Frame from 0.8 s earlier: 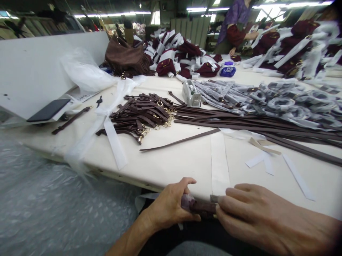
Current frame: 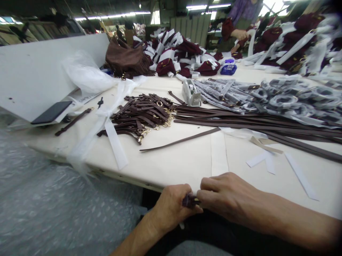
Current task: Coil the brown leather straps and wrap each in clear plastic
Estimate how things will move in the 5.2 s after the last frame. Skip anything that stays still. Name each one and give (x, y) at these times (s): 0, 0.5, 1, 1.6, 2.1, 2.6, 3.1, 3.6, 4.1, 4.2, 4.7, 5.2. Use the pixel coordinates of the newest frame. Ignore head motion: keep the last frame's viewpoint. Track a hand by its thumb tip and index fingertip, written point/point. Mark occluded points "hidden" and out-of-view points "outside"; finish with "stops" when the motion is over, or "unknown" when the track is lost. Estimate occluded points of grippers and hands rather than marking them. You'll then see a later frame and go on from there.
brown leather strap: (192, 201) (193, 198) (192, 193) (187, 189) (186, 200) (181, 198) (175, 190) (131, 182) (79, 188) (76, 169) (32, 134) hidden
clear plastic sleeve: (186, 202) (183, 202) (178, 199) (177, 192) (179, 205) (179, 202) (164, 196) (97, 203) outside outside (22, 255) hidden
left hand: (201, 212)/(191, 207) (192, 211)/(184, 207) (186, 205)/(185, 194) (183, 201)/(181, 181) (190, 221)/(187, 215) (192, 213)/(195, 203) (179, 213)/(179, 186) (131, 207)/(135, 171) (78, 218)/(89, 176) (78, 203)/(86, 172) (57, 195)/(73, 151) unknown
right hand: (205, 203)/(203, 207) (200, 198)/(204, 202) (199, 189)/(203, 195) (192, 187)/(197, 193) (197, 206)/(195, 209) (189, 201)/(189, 204) (184, 195)/(186, 190) (136, 183)/(142, 178) (81, 176)/(102, 161) (70, 169)/(98, 158) (78, 117)/(100, 122) unknown

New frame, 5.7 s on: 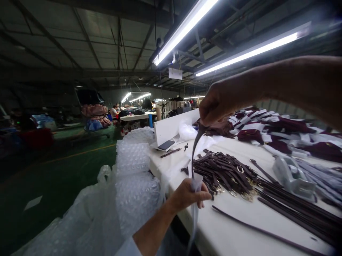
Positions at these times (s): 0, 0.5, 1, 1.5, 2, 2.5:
brown leather strap: (196, 144) (207, 147) (196, 171) (210, 177) (254, 189) (272, 204)
clear plastic sleeve: (195, 210) (186, 195) (196, 171) (210, 177) (254, 189) (261, 208)
left hand: (212, 196)/(207, 194) (213, 160)/(202, 165) unknown
right hand: (204, 119)/(209, 124) (210, 142)/(210, 144) (192, 173)/(188, 169) (215, 181)/(222, 198) (254, 198)/(247, 197) (277, 196)/(255, 185)

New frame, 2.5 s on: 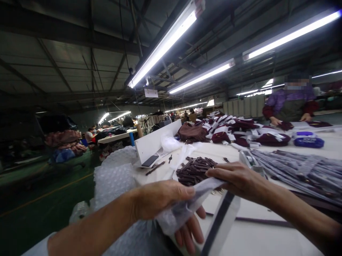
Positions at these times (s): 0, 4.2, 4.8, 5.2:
brown leather strap: (206, 188) (208, 211) (220, 222) (238, 246)
clear plastic sleeve: (200, 193) (208, 211) (220, 220) (238, 244)
left hand: (197, 187)/(207, 216) (201, 198)/(211, 205) (233, 237)/(230, 239) outside
right hand: (212, 183)/(205, 179) (222, 228)/(219, 231) (229, 246)/outside outside

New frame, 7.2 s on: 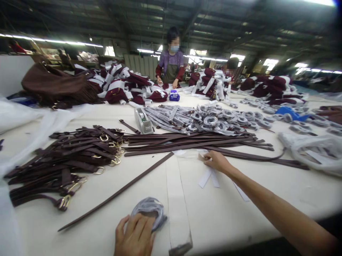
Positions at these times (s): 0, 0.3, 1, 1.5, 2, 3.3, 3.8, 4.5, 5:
brown leather strap: (149, 213) (145, 213) (106, 224) (111, 226) (123, 232) (132, 214) (130, 217) (128, 215) (127, 215)
clear plastic sleeve: (149, 211) (146, 211) (106, 224) (111, 226) (123, 229) (132, 212) (130, 215) (128, 212) (127, 213)
small paper strip: (203, 157) (196, 161) (143, 190) (142, 203) (134, 247) (140, 218) (136, 222) stops
left hand: (151, 231)/(157, 221) (145, 227)/(147, 214) (95, 227)/(103, 208) (102, 233)/(109, 212) (115, 244)/(124, 223) (136, 219)/(138, 221) (134, 229)/(136, 212) (136, 226)/(135, 222) (133, 229)/(136, 221)
right hand: (203, 158)/(205, 157) (196, 164)/(197, 166) (142, 222)/(146, 191) (133, 249)/(141, 210) (150, 250)/(139, 240) (145, 224)/(143, 228) (143, 224)/(140, 226) (141, 221)/(139, 225) (139, 222)/(136, 224)

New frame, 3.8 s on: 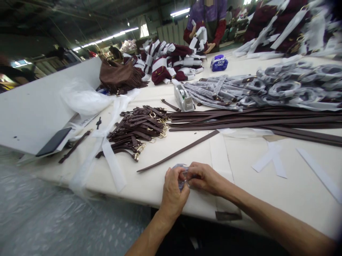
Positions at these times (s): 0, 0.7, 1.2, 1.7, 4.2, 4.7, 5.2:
brown leather strap: (181, 175) (178, 173) (178, 173) (178, 173) hidden (168, 165) (167, 168)
clear plastic sleeve: (181, 174) (178, 171) (178, 172) (178, 172) hidden (168, 164) (167, 167)
small paper strip: (185, 180) (185, 179) (186, 180) (185, 181) hidden (173, 168) (176, 171)
piece of clear tape: hidden hidden hidden hidden hidden (177, 121) (178, 168)
left hand: (185, 184)/(186, 173) (185, 183)/(185, 179) stops
right hand: (191, 183)/(190, 184) (190, 180)/(188, 183) (188, 180)/(185, 181) (192, 180)/(186, 183) (189, 96)/(191, 98) (178, 123)/(184, 129) (176, 171)/(186, 176)

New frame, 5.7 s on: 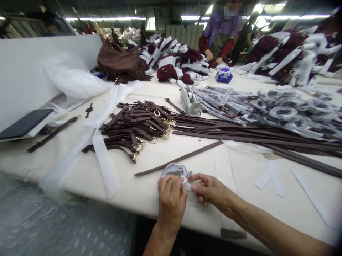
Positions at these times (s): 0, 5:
left hand: (182, 185)/(186, 180) (167, 192)/(183, 183)
right hand: (190, 187)/(191, 184) (209, 193)/(198, 166)

